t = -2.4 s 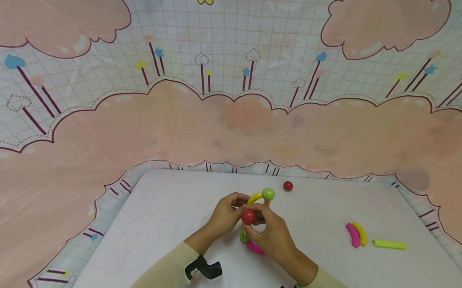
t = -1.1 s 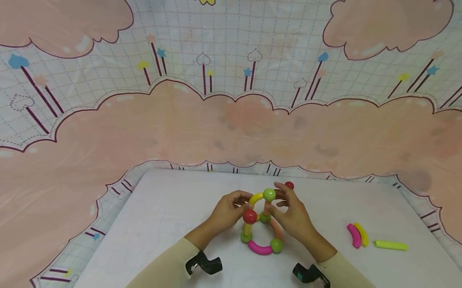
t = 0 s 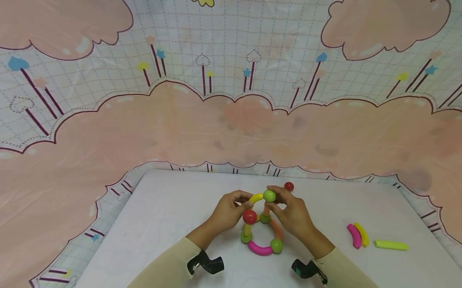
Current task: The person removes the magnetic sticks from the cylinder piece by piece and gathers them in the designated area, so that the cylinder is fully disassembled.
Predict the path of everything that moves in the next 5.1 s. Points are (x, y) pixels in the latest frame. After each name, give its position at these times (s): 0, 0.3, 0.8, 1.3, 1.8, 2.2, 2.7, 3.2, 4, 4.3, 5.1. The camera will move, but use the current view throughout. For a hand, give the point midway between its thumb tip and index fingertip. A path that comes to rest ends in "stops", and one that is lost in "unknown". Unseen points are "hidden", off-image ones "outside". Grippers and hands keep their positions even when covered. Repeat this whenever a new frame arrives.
curved yellow magnetic stick: (253, 200) (253, 200) (245, 199) (228, 204) (207, 209) (197, 214) (190, 222) (190, 225) (189, 225) (188, 226) (183, 228)
left hand: (249, 200) (248, 200) (240, 200) (223, 204) (203, 208) (192, 214) (185, 223) (184, 226) (195, 222) (190, 227) (184, 226)

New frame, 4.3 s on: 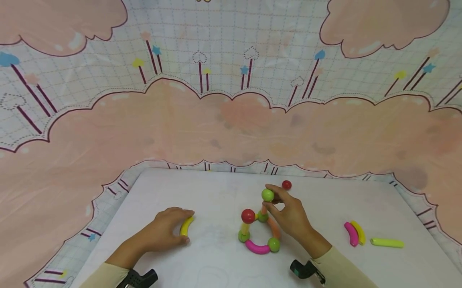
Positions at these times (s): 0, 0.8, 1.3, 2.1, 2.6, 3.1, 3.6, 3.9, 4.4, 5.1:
red magnetic ball: (248, 216) (248, 216) (248, 216) (248, 216) (248, 216) (249, 217) (249, 216) (249, 216) (254, 212) (285, 207)
left hand: (187, 226) (181, 225) (213, 225) (243, 227) (244, 232) stops
right hand: (260, 196) (260, 196) (261, 195) (246, 216) (240, 220) (241, 219) (242, 219) (242, 218) (246, 216) (277, 208)

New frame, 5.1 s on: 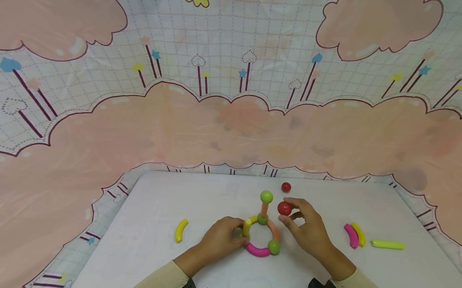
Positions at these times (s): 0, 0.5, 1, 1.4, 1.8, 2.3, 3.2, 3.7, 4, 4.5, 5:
red magnetic ball: (284, 209) (293, 201) (296, 192) stops
left hand: (243, 234) (243, 233) (242, 233) (242, 233) (242, 232) (243, 231) (233, 222) (241, 207) (248, 204) (260, 205) (261, 208)
right hand: (277, 210) (287, 201) (291, 192) (290, 190) (289, 190) (287, 191) (292, 186) (275, 190) (265, 194) (260, 198) (260, 199)

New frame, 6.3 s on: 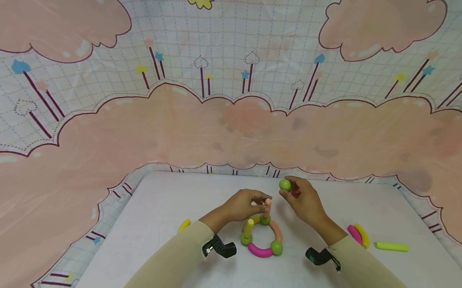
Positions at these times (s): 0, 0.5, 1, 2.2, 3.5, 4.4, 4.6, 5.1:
green magnetic ball: (285, 185) (285, 185) (280, 188) (279, 192) stops
left hand: (265, 203) (263, 203) (258, 201) (244, 215) (243, 238) stops
right hand: (278, 186) (279, 186) (274, 187) (273, 192) (274, 201) (242, 227) (243, 228) (248, 224)

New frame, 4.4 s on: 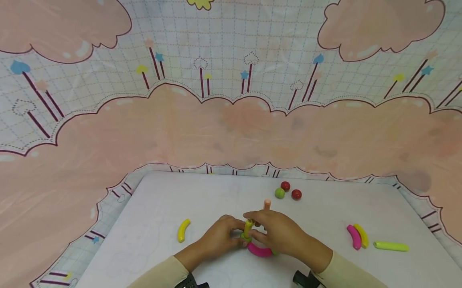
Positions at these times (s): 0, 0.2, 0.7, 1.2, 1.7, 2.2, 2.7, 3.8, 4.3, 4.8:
straight yellow magnetic stick: (248, 229) (248, 229) (250, 226) (260, 224) (282, 225) (307, 229) (344, 230) (385, 234) (387, 237) (388, 239)
right hand: (241, 226) (243, 228) (248, 224) (264, 225) (286, 227) (312, 229) (348, 230) (391, 236) unknown

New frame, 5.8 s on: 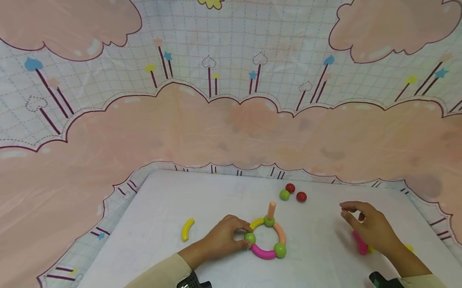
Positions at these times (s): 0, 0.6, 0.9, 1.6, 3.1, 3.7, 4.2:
straight peach magnetic stick: (271, 210) (271, 210) (271, 210) (272, 210) (290, 201) (296, 208) (322, 215)
left hand: (247, 238) (249, 230) (254, 224) (265, 219) stops
right hand: (334, 210) (298, 205) (283, 207) (265, 207) (293, 198) (300, 211) (324, 217)

